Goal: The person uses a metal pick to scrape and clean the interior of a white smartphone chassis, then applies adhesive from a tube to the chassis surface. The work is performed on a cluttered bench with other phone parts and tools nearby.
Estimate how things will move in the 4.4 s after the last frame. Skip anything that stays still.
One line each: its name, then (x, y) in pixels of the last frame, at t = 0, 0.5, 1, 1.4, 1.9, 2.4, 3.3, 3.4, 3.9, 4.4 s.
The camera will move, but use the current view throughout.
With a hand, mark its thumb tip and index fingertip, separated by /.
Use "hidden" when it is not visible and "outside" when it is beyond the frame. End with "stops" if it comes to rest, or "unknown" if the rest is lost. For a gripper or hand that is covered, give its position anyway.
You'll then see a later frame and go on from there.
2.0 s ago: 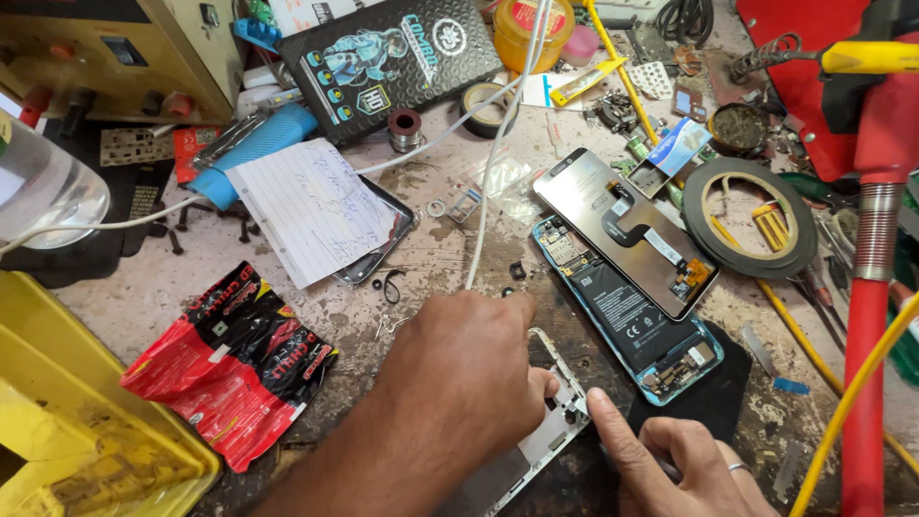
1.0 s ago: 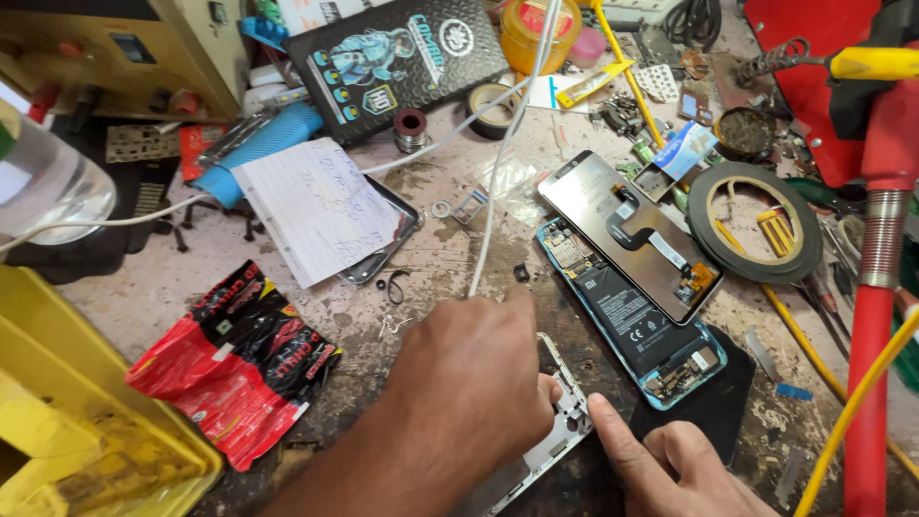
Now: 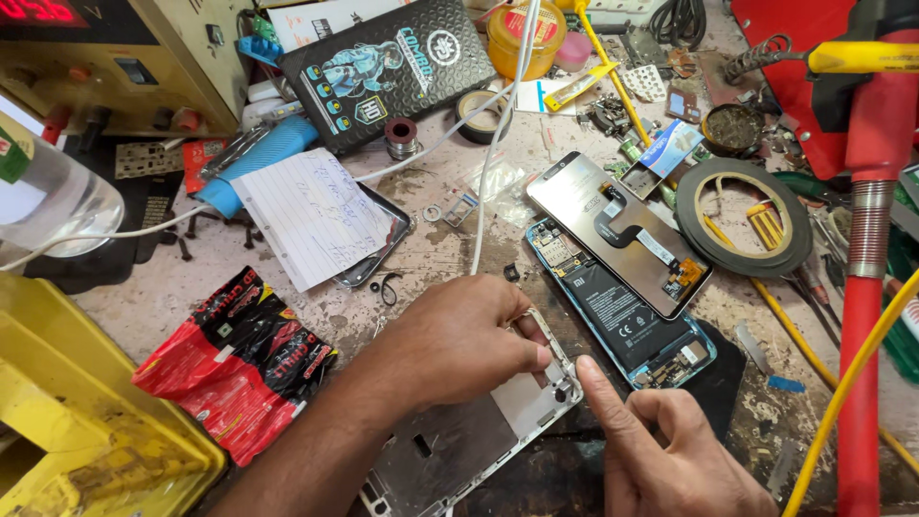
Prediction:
thin metal pick: hidden hidden hidden hidden hidden hidden (653, 319) (657, 328) (631, 336) (636, 328)
left hand: (539, 364)/(532, 359) (534, 365)/(522, 355) (533, 359)/(526, 356) (538, 368)/(526, 355) (540, 369)/(529, 358) (535, 362)/(522, 354) (544, 377)/(535, 362) (542, 377)/(536, 362) (542, 375)/(532, 360) (547, 396)/(532, 359)
right hand: (620, 440)/(587, 365) (571, 387)/(548, 312) (571, 382)/(546, 311) (585, 401)/(562, 329) (584, 403)/(563, 333) (577, 382)/(548, 313) (654, 321)/(660, 312) (652, 325)/(670, 314) (608, 339)/(638, 323) (625, 328)/(645, 310)

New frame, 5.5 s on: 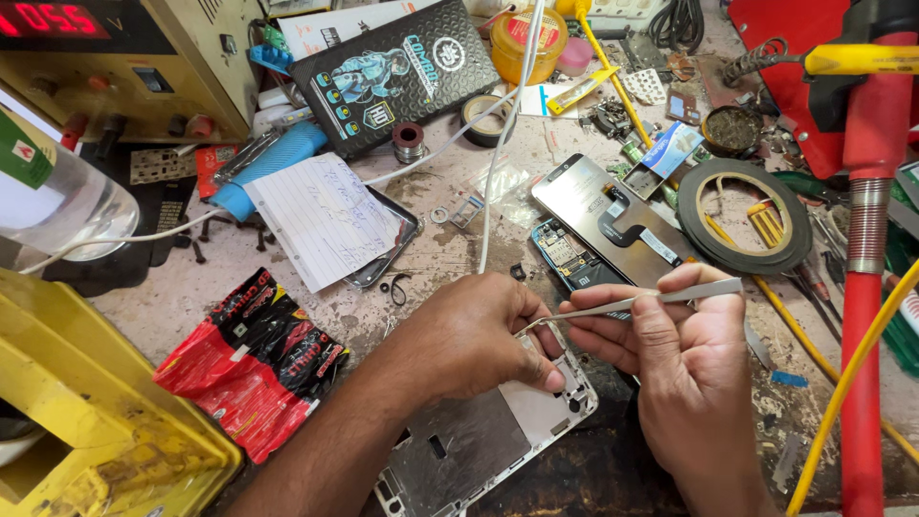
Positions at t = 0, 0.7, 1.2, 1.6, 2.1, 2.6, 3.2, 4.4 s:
white smartphone chassis: (482, 429) (483, 435) (482, 432) (483, 436) (483, 432) (498, 429) stops
thin metal pick: (639, 302) (619, 299) (631, 302) (621, 301) (659, 305) (649, 303) (611, 338) (633, 317)
right hand: (646, 297)/(660, 281) (619, 293)/(636, 280) (636, 293)/(654, 284) (620, 296)/(631, 288) (663, 296)/(685, 288) (607, 310)/(658, 292) (561, 337)/(613, 316) (579, 321)/(632, 304)

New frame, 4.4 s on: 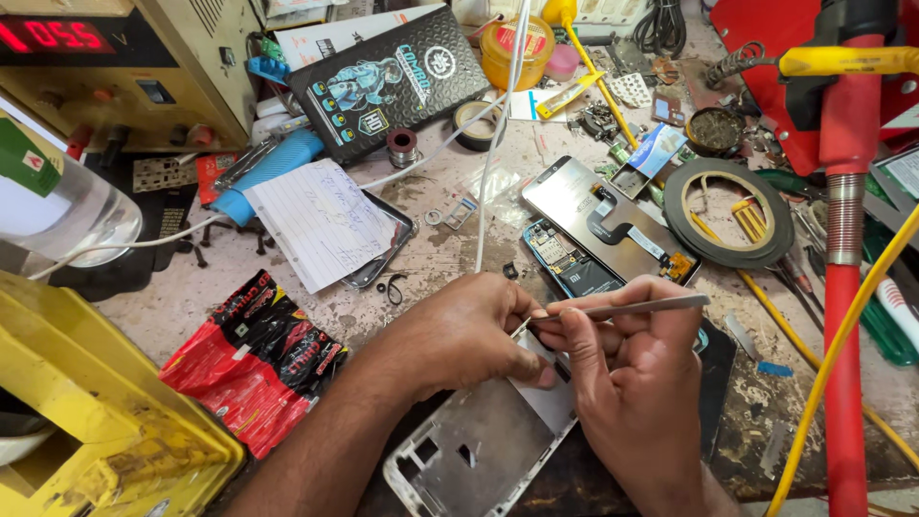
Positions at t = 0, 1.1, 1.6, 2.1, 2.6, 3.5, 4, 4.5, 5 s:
white smartphone chassis: (495, 428) (504, 425) (502, 423) (492, 421) (491, 422) (498, 421) (492, 420) (514, 408) (516, 396)
thin metal pick: (620, 309) (630, 303) (636, 295) (640, 307) (691, 385) (688, 380) (675, 335) (647, 309) (660, 366)
left hand: (540, 389)/(541, 357) (544, 394)/(559, 345) (538, 384)/(553, 345) (532, 369)/(556, 346) (530, 367)/(552, 346) (529, 369)/(550, 343) (527, 368)/(549, 340) (566, 348)/(581, 331) (592, 284)/(562, 310)
right hand: (569, 314)/(619, 297) (583, 310)/(629, 293) (593, 304)/(637, 288) (606, 310)/(644, 299) (648, 387)/(685, 377) (645, 378)/(683, 369) (638, 352)/(666, 331) (609, 338)/(598, 329) (640, 370)/(623, 361)

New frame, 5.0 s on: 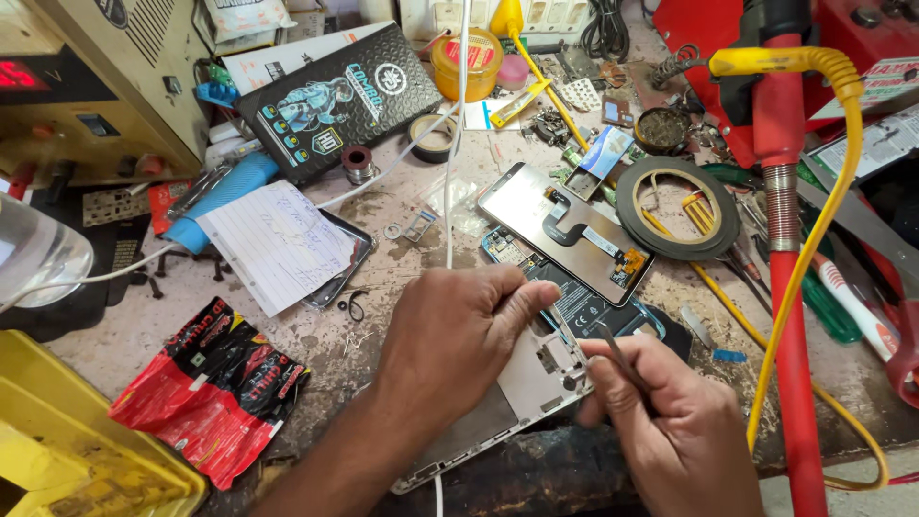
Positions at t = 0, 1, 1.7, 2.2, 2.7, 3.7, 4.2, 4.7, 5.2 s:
white smartphone chassis: (488, 402) (481, 382) (473, 381) stops
thin metal pick: (623, 362) hidden hidden hidden hidden hidden (815, 306) stops
adhesive tube with black nozzle: hidden (893, 143) (882, 113) (618, 254) (623, 269) (602, 188) (548, 234) (550, 232) (558, 219)
small black tube cap: hidden hidden hidden (559, 206) (509, 252) hidden hidden hidden (386, 302)
left hand: (548, 287)/(523, 315) (510, 283)/(520, 226) (413, 212)/(363, 94) (520, 245)/(468, 152) (538, 263)/(505, 241) (460, 211)/(436, 179) (503, 190)/(513, 194) (554, 263)/(512, 174) (567, 240)/(557, 227)
right hand: (604, 367)/(589, 359) (812, 330)/(821, 292) (851, 98)/(903, 65) (621, 251)/(631, 117) (641, 289)/(571, 249) (626, 195)/(607, 168) (571, 263)/(573, 277) (563, 271)/(551, 265) (560, 259)/(552, 271)

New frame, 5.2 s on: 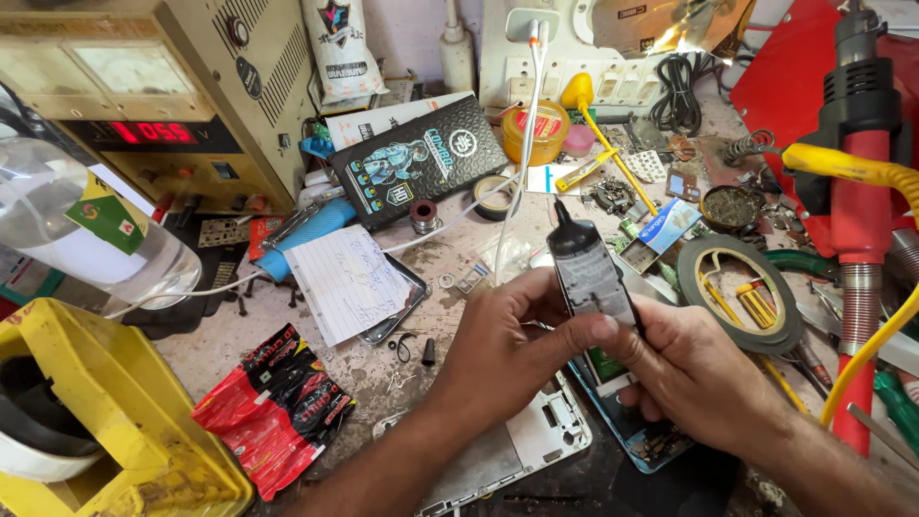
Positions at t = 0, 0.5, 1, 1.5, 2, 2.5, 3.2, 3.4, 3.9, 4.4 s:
white smartphone chassis: (495, 442) (495, 442) (495, 442) (495, 442) (495, 442) (495, 442) (474, 438) (476, 439) (538, 447) (536, 445)
adhesive tube with black nozzle: (595, 294) (552, 276) (600, 285) (579, 285) (569, 284) (607, 303) (650, 260) (645, 257) (599, 419) (579, 457)
red and black snack wrapper: (273, 406) (273, 406) (273, 406) (273, 406) (273, 406) (273, 406) (287, 400) (301, 403) (309, 402) (309, 402)
left hand: (601, 317)/(595, 300) (564, 292)/(564, 282) (609, 350)/(605, 303) (592, 340)/(587, 273) (588, 353)/(572, 299) (607, 359)/(575, 318) (431, 509)/(378, 415) (372, 481)/(371, 429) (428, 506)/(436, 475) (457, 511)/(430, 484)
right hand: (598, 331)/(590, 341) (603, 379)/(599, 308) (628, 327)/(667, 271) (621, 364)/(626, 324) (609, 367)/(610, 318) (642, 322)/(627, 281) (685, 278)/(677, 257) (677, 277)/(674, 258) (611, 432)/(625, 382) (592, 477)/(583, 442)

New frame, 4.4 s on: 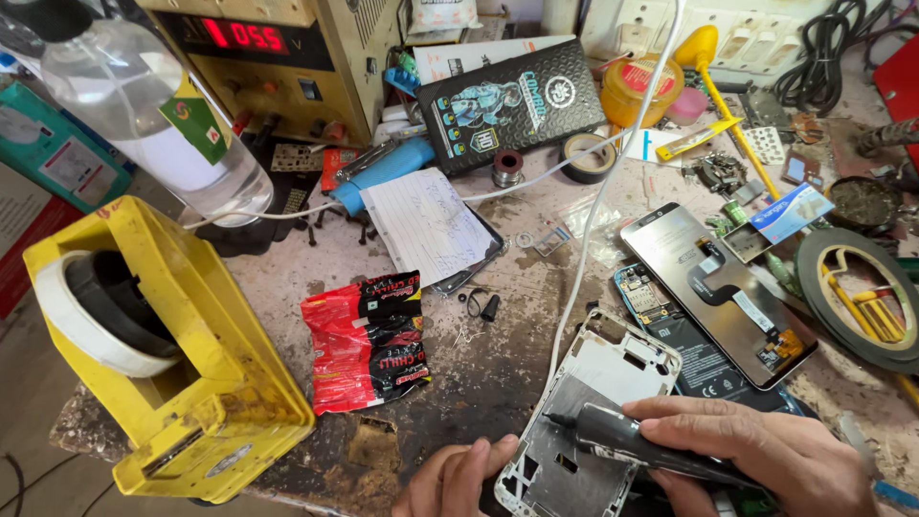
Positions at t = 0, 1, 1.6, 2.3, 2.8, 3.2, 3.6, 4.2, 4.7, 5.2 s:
adhesive tube with black nozzle: (646, 445) (631, 449) (633, 436) (635, 423) (631, 430) (633, 424) (633, 429) (632, 424) (639, 416) (647, 403)
right hand: (658, 467)/(654, 430) (645, 466)/(637, 430) (645, 462)/(643, 422) (648, 448)/(647, 408) (642, 451)/(643, 411) (643, 448)/(644, 407) (644, 452)/(643, 415) (645, 452)/(645, 409) (650, 439)/(649, 393) (654, 423)/(658, 377)

